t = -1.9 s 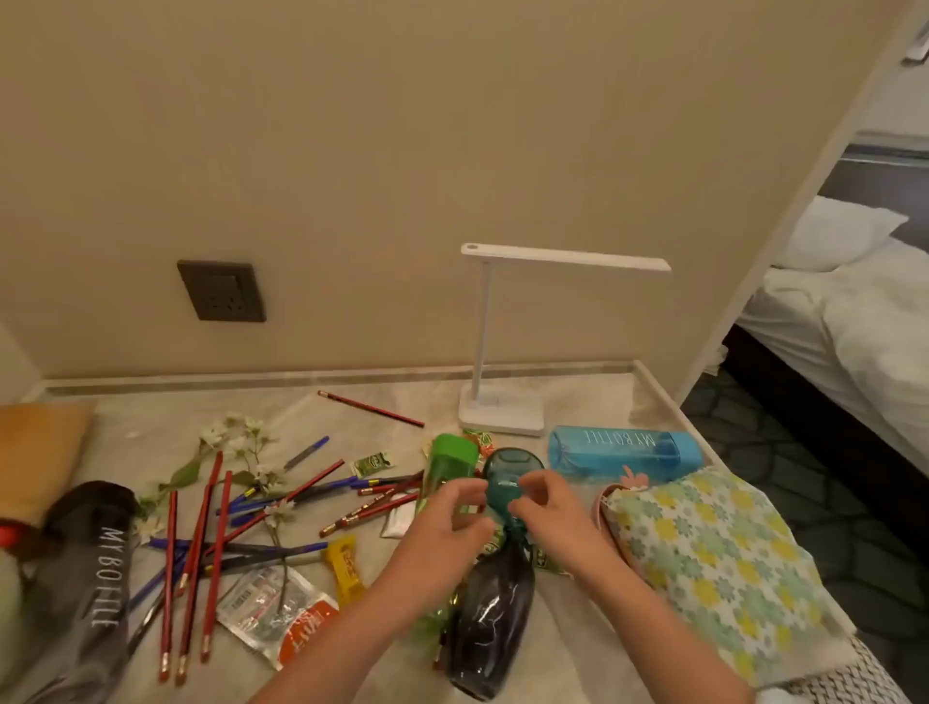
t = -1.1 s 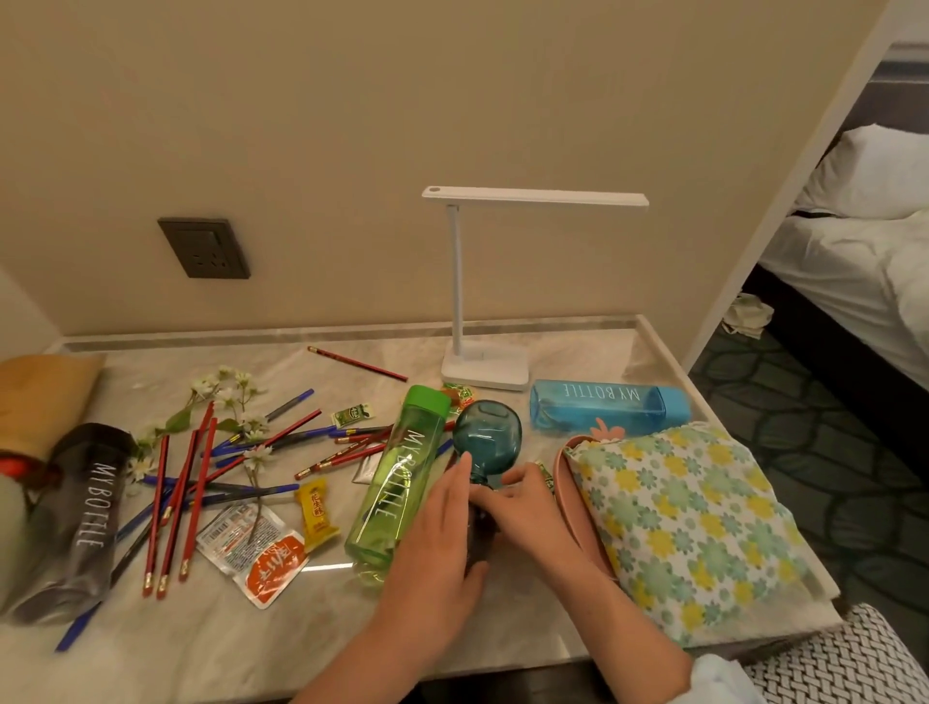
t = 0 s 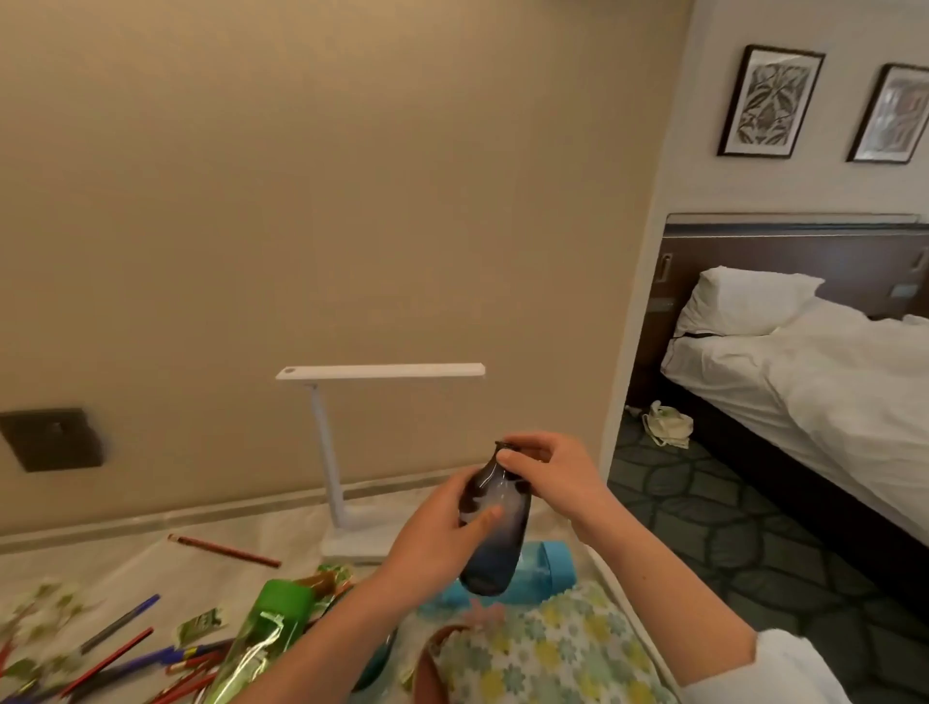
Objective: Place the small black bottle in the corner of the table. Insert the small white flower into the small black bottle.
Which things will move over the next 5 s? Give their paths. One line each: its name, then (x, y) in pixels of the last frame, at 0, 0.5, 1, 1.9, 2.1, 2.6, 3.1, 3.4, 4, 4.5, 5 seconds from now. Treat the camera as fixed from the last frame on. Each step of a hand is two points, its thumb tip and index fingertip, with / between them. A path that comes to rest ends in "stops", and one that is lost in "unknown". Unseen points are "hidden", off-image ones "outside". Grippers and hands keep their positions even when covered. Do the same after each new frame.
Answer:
small black glass bottle: (495, 524) (528, 441) (529, 448) stops
white flower sprig: (17, 665) (17, 665) (17, 665) (17, 665) (17, 665) (17, 665) (17, 665) (17, 665) (13, 656) (20, 642) (37, 481)
left hand: (504, 504)/(497, 469) (529, 452)/(515, 432) (532, 461)/(516, 439) (527, 457)/(514, 433) (529, 457)/(514, 430) (481, 454)/(487, 431) (291, 511)/(295, 486) (125, 570)/(135, 542) outside outside/(8, 667) outside
right hand: (498, 453)/(498, 440) (523, 405)/(519, 390) (528, 426)/(522, 409) (530, 443)/(524, 412) (535, 444)/(532, 405) (526, 440)/(516, 418) (343, 493)/(329, 473) (182, 541)/(163, 524) outside/(35, 701) outside/(39, 674) (37, 581)/(38, 531)

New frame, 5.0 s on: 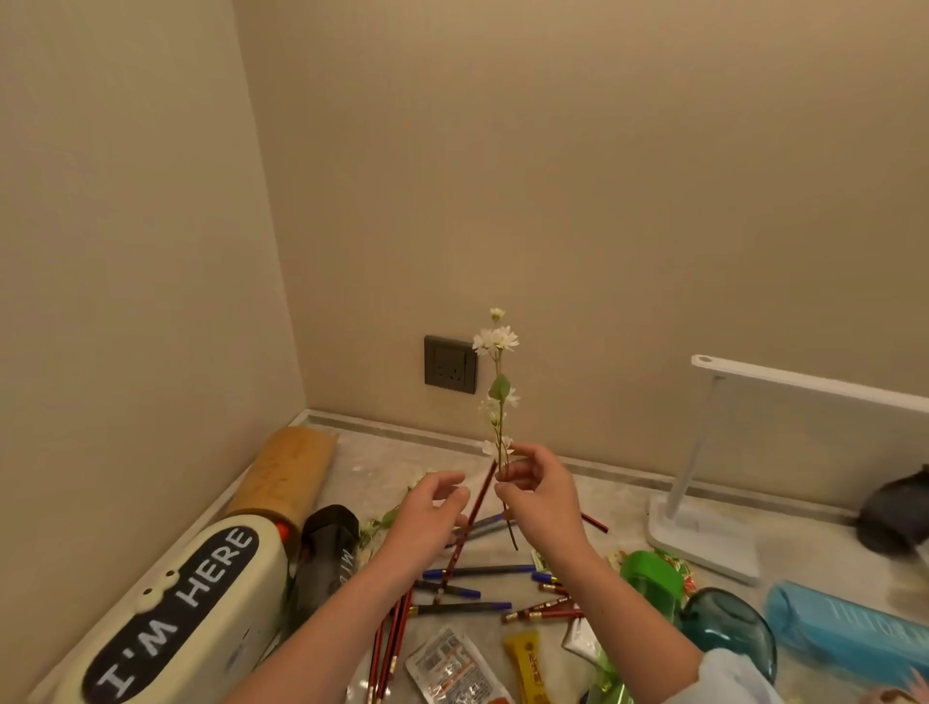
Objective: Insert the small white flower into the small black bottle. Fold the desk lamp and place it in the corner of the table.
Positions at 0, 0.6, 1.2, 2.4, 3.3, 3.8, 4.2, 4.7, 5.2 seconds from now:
white flower sprig: (501, 406) (567, 345) (818, 312) outside outside outside outside outside outside
left hand: (463, 484)/(465, 468) (558, 406)/(557, 394) (824, 412)/(824, 391) outside outside outside outside/(923, 456) outside/(921, 443) (928, 480)/(916, 462)
right hand: (499, 486)/(503, 447) (552, 436)/(560, 413) (903, 371)/(897, 350) outside outside outside outside outside outside

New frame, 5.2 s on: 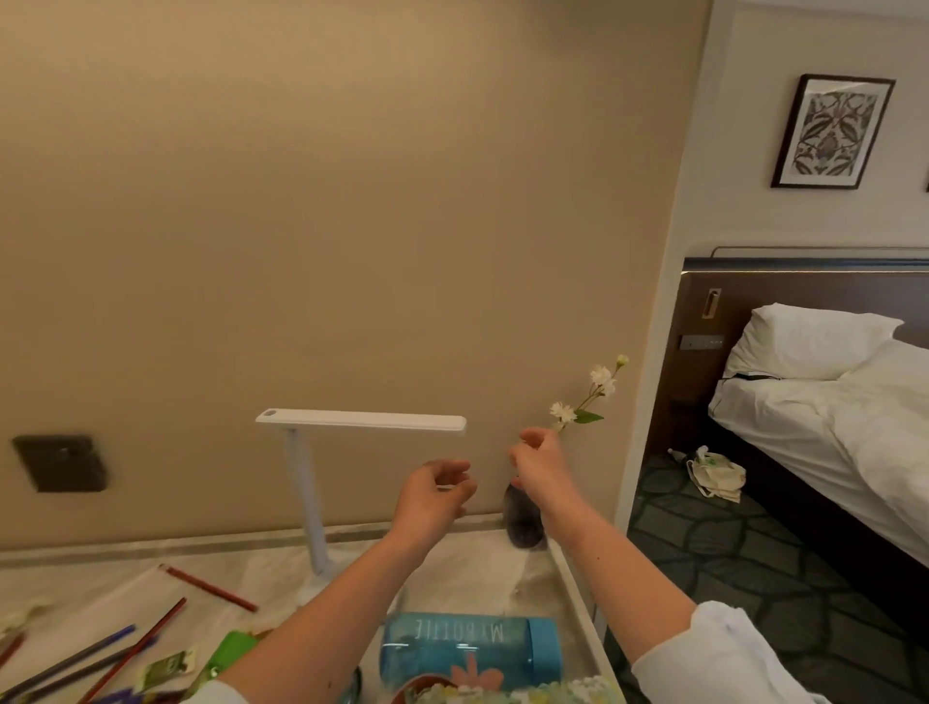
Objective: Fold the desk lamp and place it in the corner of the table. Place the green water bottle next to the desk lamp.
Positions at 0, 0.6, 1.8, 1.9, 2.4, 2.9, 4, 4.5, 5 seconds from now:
white desk lamp: (308, 501) (308, 501) (439, 427) (454, 428) (481, 447) (476, 452) (479, 453) stops
left hand: (470, 480)/(469, 466) (315, 516)/(289, 507) (432, 456)/(442, 453) (448, 455)/(457, 454) (478, 476)/(482, 480) (474, 478)/(478, 482) (481, 475)/(481, 475) (445, 502)/(448, 495) (254, 579)/(281, 556)
right hand: (514, 449)/(518, 433) (311, 477)/(323, 454) (419, 411)/(437, 408) (432, 407)/(450, 405) (473, 435)/(479, 433) (471, 440)/(474, 432) (482, 442)/(482, 431) (462, 503)/(465, 493) (322, 551)/(323, 534)

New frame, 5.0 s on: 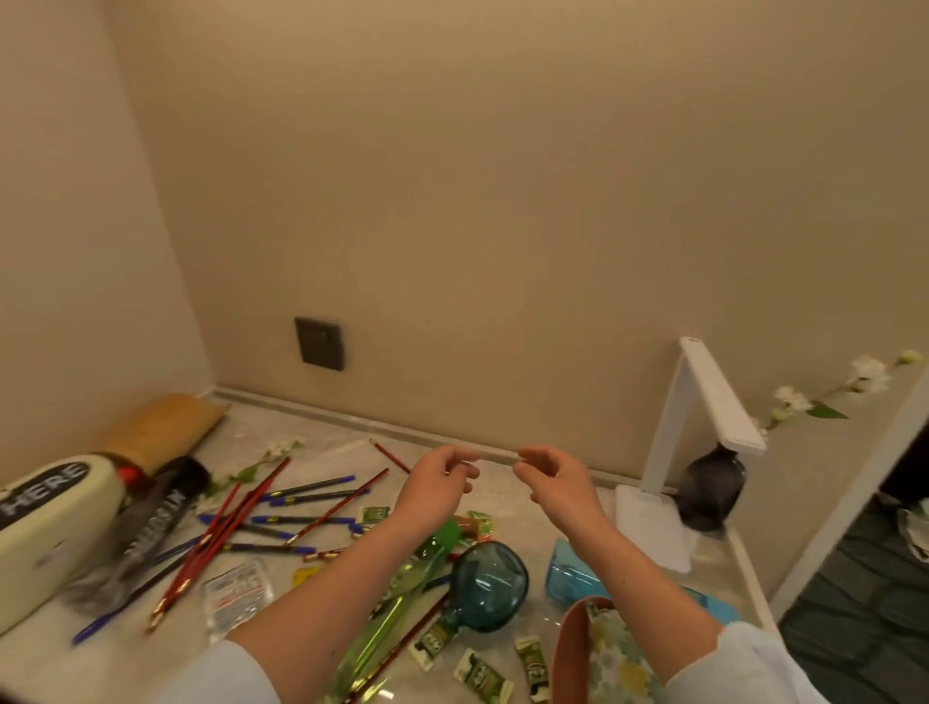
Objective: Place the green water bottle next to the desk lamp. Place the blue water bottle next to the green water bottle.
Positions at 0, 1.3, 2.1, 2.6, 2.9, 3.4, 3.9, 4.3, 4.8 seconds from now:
green water bottle: (395, 610) (452, 476) (587, 439) (603, 435) (604, 436) stops
blue water bottle: (624, 588) (624, 588) (624, 588) (624, 588) (624, 588) (624, 588) (625, 595) (598, 549) (522, 466)
left hand: (458, 467)/(478, 456) (496, 461)/(476, 419) (592, 451)/(583, 406) (604, 449)/(596, 404) (606, 452)/(598, 404) (600, 512)/(585, 463) (589, 593)/(607, 544) (556, 554)/(572, 503) (478, 491)/(485, 445)
right hand: (517, 463)/(516, 449) (480, 420)/(491, 429) (591, 426)/(608, 399) (606, 428)/(626, 401) (610, 430)/(629, 410) (608, 492)/(632, 481) (621, 529)/(631, 513) (615, 503)/(628, 475) (548, 445)/(588, 431)

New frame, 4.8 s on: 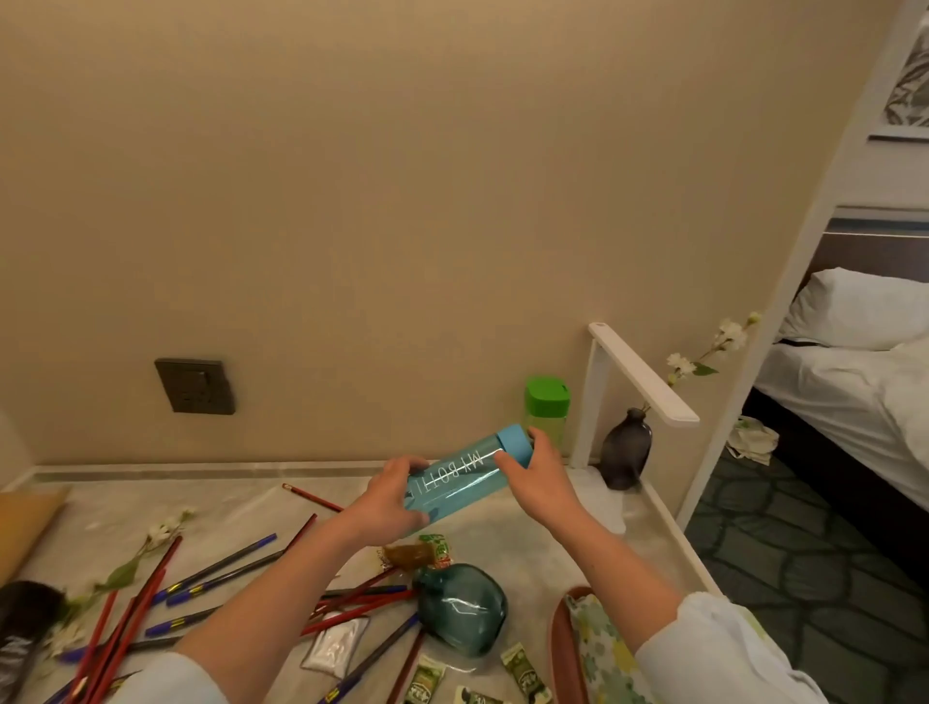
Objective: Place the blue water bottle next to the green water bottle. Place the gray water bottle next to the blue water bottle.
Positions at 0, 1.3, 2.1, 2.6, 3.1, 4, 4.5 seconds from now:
blue water bottle: (466, 475) (486, 442) (501, 444) stops
gray water bottle: (17, 639) (17, 639) (17, 639) (17, 639) (17, 639) outside outside
left hand: (432, 515)/(428, 464) (497, 459)/(474, 423) (511, 460)/(485, 423) (477, 450)/(455, 419) (318, 493)/(300, 472) outside outside
right hand: (496, 450)/(526, 426) (488, 403)/(482, 365) (512, 416)/(501, 376) (498, 410)/(482, 381) (349, 472)/(334, 463) (30, 677)/(48, 639) (35, 601)/(34, 609)

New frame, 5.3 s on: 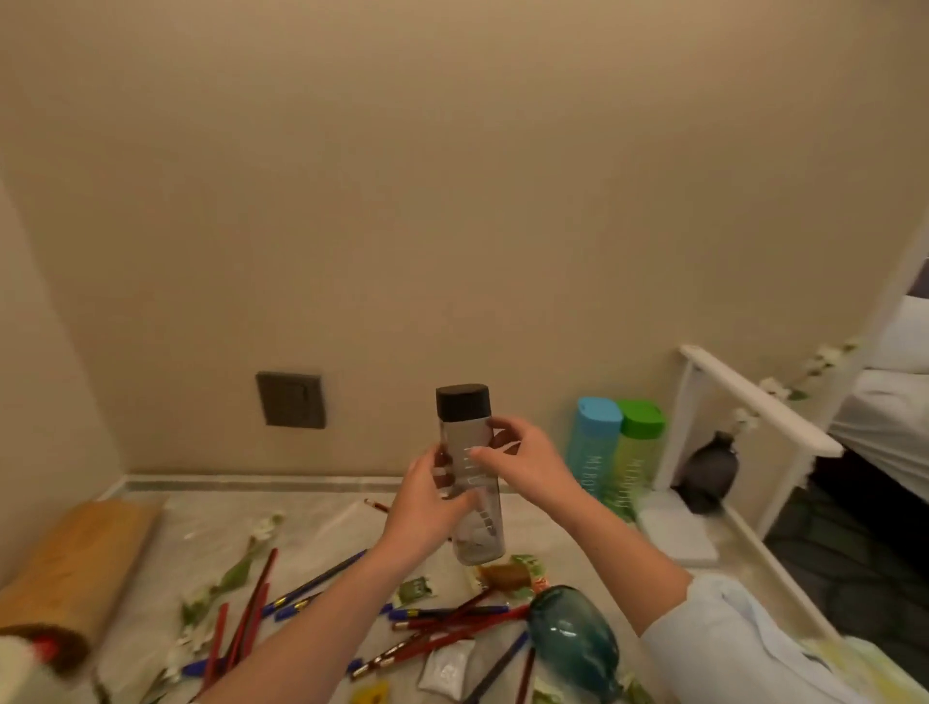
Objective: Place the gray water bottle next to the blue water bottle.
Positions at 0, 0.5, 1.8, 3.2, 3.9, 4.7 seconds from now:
green water bottle: (631, 460) (631, 460) (631, 460) (622, 454) (533, 452) (536, 456)
blue water bottle: (591, 454) (591, 454) (591, 454) (573, 456) (489, 454) (496, 455)
gray water bottle: (470, 473) (552, 446) (555, 451) (544, 452) (450, 451) (453, 451)
left hand: (486, 487)/(459, 442) (557, 474)/(525, 427) (563, 479)/(532, 437) (532, 485)/(512, 462) (444, 487)/(423, 462) (332, 494)/(297, 471)
right hand: (469, 445)/(483, 417) (553, 413)/(571, 359) (602, 445)/(592, 405) (602, 495)/(617, 469) (514, 500)/(537, 462) (399, 502)/(392, 506)

